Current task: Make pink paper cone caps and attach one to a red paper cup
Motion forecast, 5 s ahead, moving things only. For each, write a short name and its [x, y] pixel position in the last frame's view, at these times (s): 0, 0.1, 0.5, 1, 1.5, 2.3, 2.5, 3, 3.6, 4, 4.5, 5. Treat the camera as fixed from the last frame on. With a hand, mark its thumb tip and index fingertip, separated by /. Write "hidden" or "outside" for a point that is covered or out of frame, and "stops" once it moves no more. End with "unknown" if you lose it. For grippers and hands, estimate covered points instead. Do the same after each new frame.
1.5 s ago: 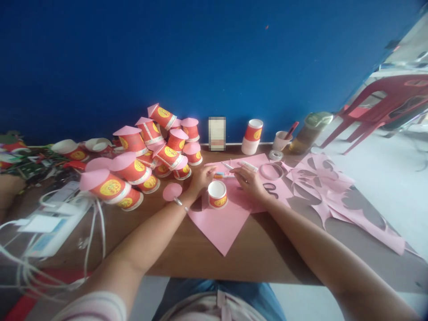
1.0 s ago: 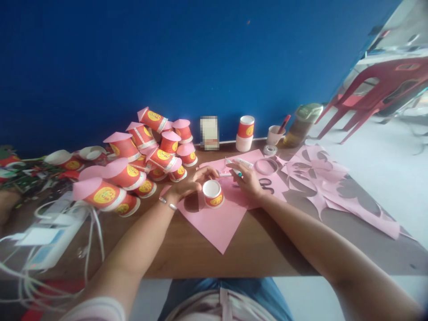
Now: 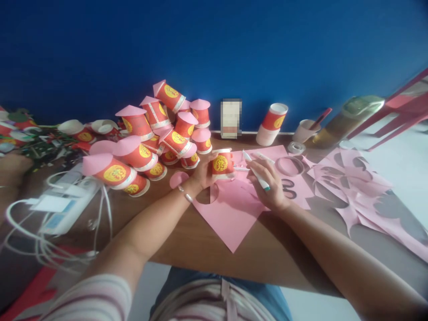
white marker with green end: [258, 177] [257, 179] [246, 204] [249, 202] [250, 202] [249, 201] [248, 200] [248, 199] [249, 201] stops
left hand: [218, 154]/[229, 153] [218, 154]/[229, 153] [221, 154]/[228, 159] [225, 156]/[229, 159] [225, 156]/[230, 159] [228, 158]/[233, 157] stops
right hand: [250, 177]/[245, 163] [247, 180]/[242, 169] [234, 197]/[233, 198] [236, 194]/[233, 196] [237, 194]/[234, 194] [237, 192]/[235, 191] [237, 191]/[233, 191] [238, 190]/[235, 190] [237, 191]/[234, 191] [237, 191]/[234, 192] [237, 192]/[233, 192] [236, 194]/[233, 196]

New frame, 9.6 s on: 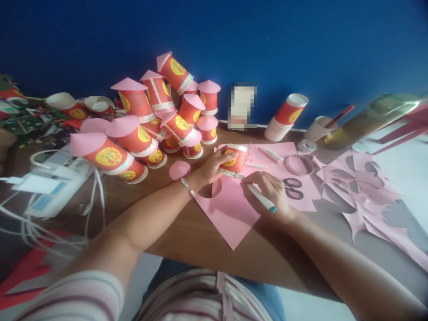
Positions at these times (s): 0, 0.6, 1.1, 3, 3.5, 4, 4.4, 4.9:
white marker with green end: [259, 196] [260, 199] [260, 199] [258, 199] [258, 199] [260, 200] [259, 201] [251, 207]
right hand: [246, 183]/[243, 186] [244, 186]/[243, 189] [243, 187]/[242, 188] [243, 188]/[241, 189] [245, 185]/[242, 188] [246, 186]/[244, 190] [244, 189]/[241, 191] [236, 199]/[234, 202]

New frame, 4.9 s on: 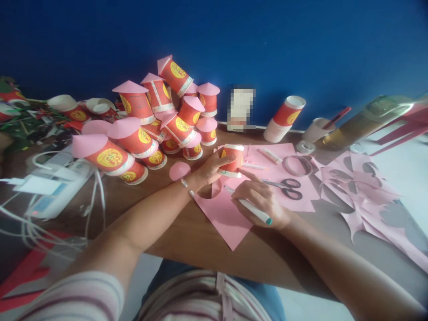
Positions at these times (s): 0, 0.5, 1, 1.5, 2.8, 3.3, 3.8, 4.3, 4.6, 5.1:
white marker with green end: [250, 207] [258, 200] [257, 199] [258, 197] [259, 196] [257, 199] [257, 199] [256, 201] stops
right hand: [236, 199]/[233, 202] [243, 188]/[241, 191] [242, 188]/[240, 190] [242, 187]/[242, 188] [246, 184]/[242, 186] [243, 187]/[242, 189] [243, 188]/[242, 190] [244, 188]/[243, 192] [243, 192]/[241, 196] [242, 192]/[237, 196]

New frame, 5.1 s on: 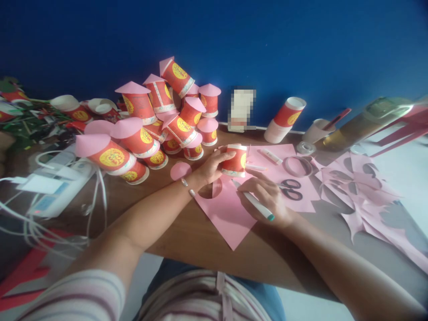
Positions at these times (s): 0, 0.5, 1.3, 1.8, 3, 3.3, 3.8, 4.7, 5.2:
left hand: [238, 152]/[239, 152] [240, 157]/[237, 159] [246, 156]/[238, 157] [249, 157]/[239, 159] [250, 159]/[237, 159] [251, 158]/[238, 159] [250, 158]/[239, 159] [237, 151]/[237, 154] [240, 153]/[239, 154]

